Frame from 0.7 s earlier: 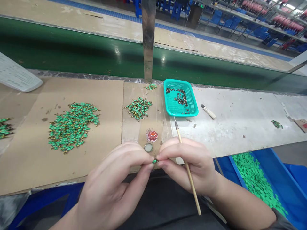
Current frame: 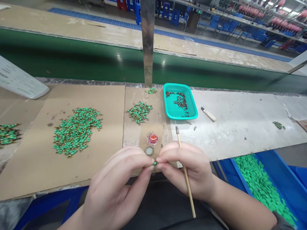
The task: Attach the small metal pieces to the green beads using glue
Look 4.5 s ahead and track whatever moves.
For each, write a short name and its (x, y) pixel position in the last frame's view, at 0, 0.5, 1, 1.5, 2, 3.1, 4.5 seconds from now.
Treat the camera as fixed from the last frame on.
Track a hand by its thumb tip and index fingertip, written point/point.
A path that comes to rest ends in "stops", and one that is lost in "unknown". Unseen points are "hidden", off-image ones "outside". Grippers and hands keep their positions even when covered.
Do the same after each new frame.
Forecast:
thin wooden glue brush: (185, 171) (185, 172) (184, 172) (193, 162) (204, 157) (201, 136) (185, 133)
small green bead: hidden hidden hidden hidden hidden (109, 134) (142, 152)
left hand: (144, 164)/(155, 168) (144, 163)/(157, 169) (145, 164)/(157, 170) (145, 139)/(147, 144) (107, 110)/(104, 105) (114, 133)/(109, 134) (148, 150)/(140, 159)
right hand: (157, 165)/(156, 167) (158, 166)/(156, 169) (159, 166)/(157, 169) (171, 146)/(168, 148) (183, 145)/(181, 151) (182, 130)/(175, 129) (167, 136)/(171, 137)

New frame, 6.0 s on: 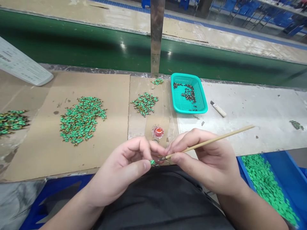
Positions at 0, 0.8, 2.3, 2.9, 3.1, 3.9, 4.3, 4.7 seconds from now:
thin wooden glue brush: (205, 143) (209, 143) (209, 147) (213, 91) (191, 90) (182, 94) (194, 98) (205, 151)
small green bead: (152, 162) (152, 164) (151, 164) (138, 148) (139, 150) (140, 150) (137, 153) (152, 156)
left hand: (158, 158)/(150, 167) (156, 161)/(151, 168) (156, 161)/(152, 166) (141, 143)/(134, 152) (141, 144)/(134, 152) (143, 145)/(136, 154) (138, 149)/(133, 155) (157, 155)/(152, 161)
right hand: (169, 158)/(174, 157) (170, 159)/(176, 159) (167, 164)/(172, 163) (203, 78)/(191, 83) (183, 91)/(182, 92) (174, 98)/(175, 95) (181, 96)/(178, 98) (169, 151)/(173, 146)

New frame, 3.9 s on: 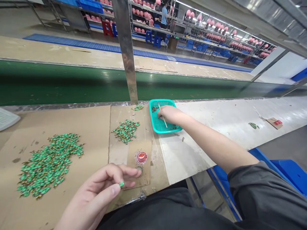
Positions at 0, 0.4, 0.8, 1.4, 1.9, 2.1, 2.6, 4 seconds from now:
thin wooden glue brush: (163, 116) (172, 119) (177, 170) (174, 186) (170, 186) (168, 187) (174, 187) (170, 189)
small green bead: (121, 184) (118, 188) (131, 188) (142, 188) stops
tiny bronze metal piece: hidden hidden (149, 173) (145, 186) (144, 187) (144, 187) (143, 187) hidden
left hand: (124, 177)/(118, 190) (118, 184)/(114, 192) (135, 185)/(132, 193) (147, 189)/(138, 199) (144, 186)/(138, 199) (143, 183)/(138, 198) (140, 184)/(137, 198) (131, 189)/(139, 196)
right hand: (156, 120)/(157, 117) (161, 119)/(158, 121) (147, 178)/(151, 172) (145, 186)/(145, 192) (147, 189)/(142, 196) (149, 188)/(140, 197) (142, 188)/(144, 192) (142, 189)/(143, 195)

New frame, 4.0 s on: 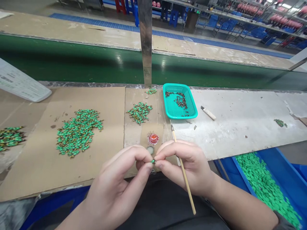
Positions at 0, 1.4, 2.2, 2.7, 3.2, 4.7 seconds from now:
thin wooden glue brush: (183, 168) (190, 148) (208, 148) (180, 130) (177, 129) (186, 142)
small green bead: hidden hidden hidden (72, 104) (126, 141) (144, 161)
left hand: (144, 163)/(152, 169) (143, 121)/(144, 125) (88, 108)/(86, 103) (74, 105)/(74, 107) (128, 141)/(121, 148) (149, 158)/(145, 165)
right hand: (155, 163)/(156, 168) (169, 137)/(167, 143) (194, 132)/(180, 139) (169, 131)/(168, 133) (165, 130)/(170, 134) (164, 153)/(168, 152)

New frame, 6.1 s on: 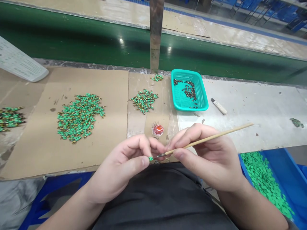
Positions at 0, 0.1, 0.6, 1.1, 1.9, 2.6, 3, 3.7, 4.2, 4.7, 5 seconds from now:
thin wooden glue brush: (203, 141) (204, 141) (207, 143) (209, 143) (211, 145) (234, 103) (187, 84) (201, 126) (200, 154) (197, 157) (191, 160)
small green bead: (151, 158) (150, 159) (150, 160) (150, 162) (152, 161) (133, 149) (132, 150) (143, 152) (158, 157) (160, 154) (159, 154)
tiny bronze metal piece: hidden hidden hidden hidden hidden hidden hidden (172, 127) (165, 154) stops
left hand: (156, 156)/(150, 164) (155, 156)/(150, 164) (155, 157)/(151, 163) (154, 159)/(150, 164) (155, 159)/(150, 165) (134, 146)/(129, 153) (134, 143)/(127, 153) (146, 149)/(143, 156) (165, 156)/(156, 165) (165, 152)/(156, 164) (161, 151)/(154, 164)
right hand: (171, 153)/(177, 153) (170, 154)/(177, 154) (170, 157)/(175, 158) (170, 156)/(177, 157) (169, 160)/(177, 160) (211, 86)/(198, 91) (180, 89)/(181, 88) (174, 125)/(176, 127) (167, 153)/(168, 163) (169, 156)/(164, 169) (166, 162)/(162, 173)

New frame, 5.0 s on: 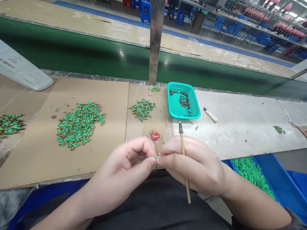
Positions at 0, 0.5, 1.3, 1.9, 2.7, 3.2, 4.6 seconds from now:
thin wooden glue brush: (184, 161) (191, 158) (187, 161) (193, 163) (198, 162) (192, 162) (186, 160)
small green bead: (157, 157) (157, 159) (158, 161) (160, 162) (161, 165) (162, 165) (159, 158)
tiny bronze metal piece: (161, 157) (161, 158) (162, 161) (163, 163) (165, 165) hidden hidden
left hand: (158, 154)/(152, 167) (159, 155)/(152, 169) (153, 157)/(153, 170) (147, 164)/(158, 165) (145, 167)/(157, 168) (145, 166)/(157, 167) (150, 159)/(162, 164)
right hand: (163, 163)/(159, 174) (162, 159)/(163, 165) (162, 161)/(162, 171) (162, 163)/(163, 166) (166, 167)/(167, 166) (162, 166)/(164, 169) (162, 157)/(162, 162)

